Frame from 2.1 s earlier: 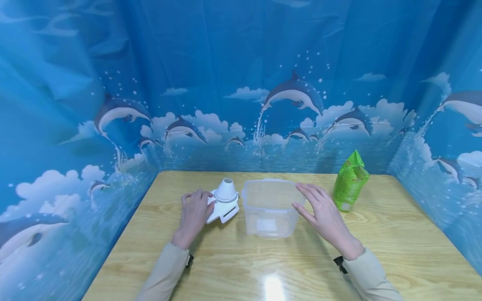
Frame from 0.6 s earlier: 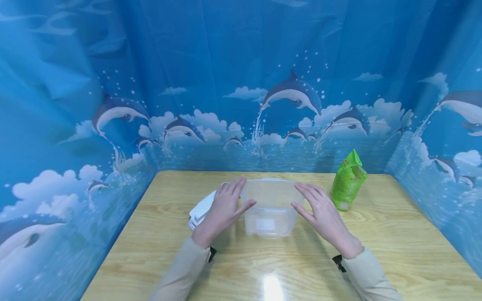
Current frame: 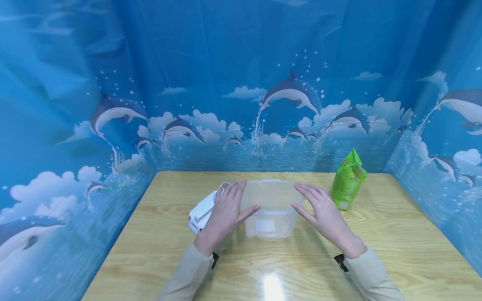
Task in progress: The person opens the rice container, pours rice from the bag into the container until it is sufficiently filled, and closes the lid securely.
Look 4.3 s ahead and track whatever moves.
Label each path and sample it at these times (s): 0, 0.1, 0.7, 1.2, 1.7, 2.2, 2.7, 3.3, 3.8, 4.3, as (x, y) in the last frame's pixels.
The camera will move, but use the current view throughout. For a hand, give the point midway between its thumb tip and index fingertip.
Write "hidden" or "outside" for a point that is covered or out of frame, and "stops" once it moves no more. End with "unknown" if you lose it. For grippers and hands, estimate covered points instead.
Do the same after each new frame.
green rice bag: (348, 181) (348, 181) (348, 181) (348, 181) (348, 181) (346, 181) (343, 185) (339, 190) (333, 195) (329, 198)
right hand: (294, 195) (294, 196) (335, 171) (364, 173) (347, 180) (345, 181) (343, 184) (336, 190) (331, 198) (331, 201)

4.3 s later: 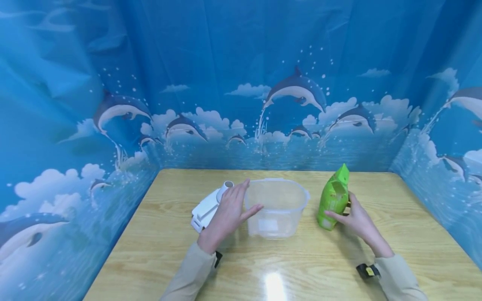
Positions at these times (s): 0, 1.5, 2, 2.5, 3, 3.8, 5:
green rice bag: (334, 198) (332, 198) (338, 184) (333, 182) (321, 187) (315, 187) (308, 184)
right hand: (336, 201) (325, 210) (333, 195) (330, 193) (324, 200) (330, 193) (325, 183)

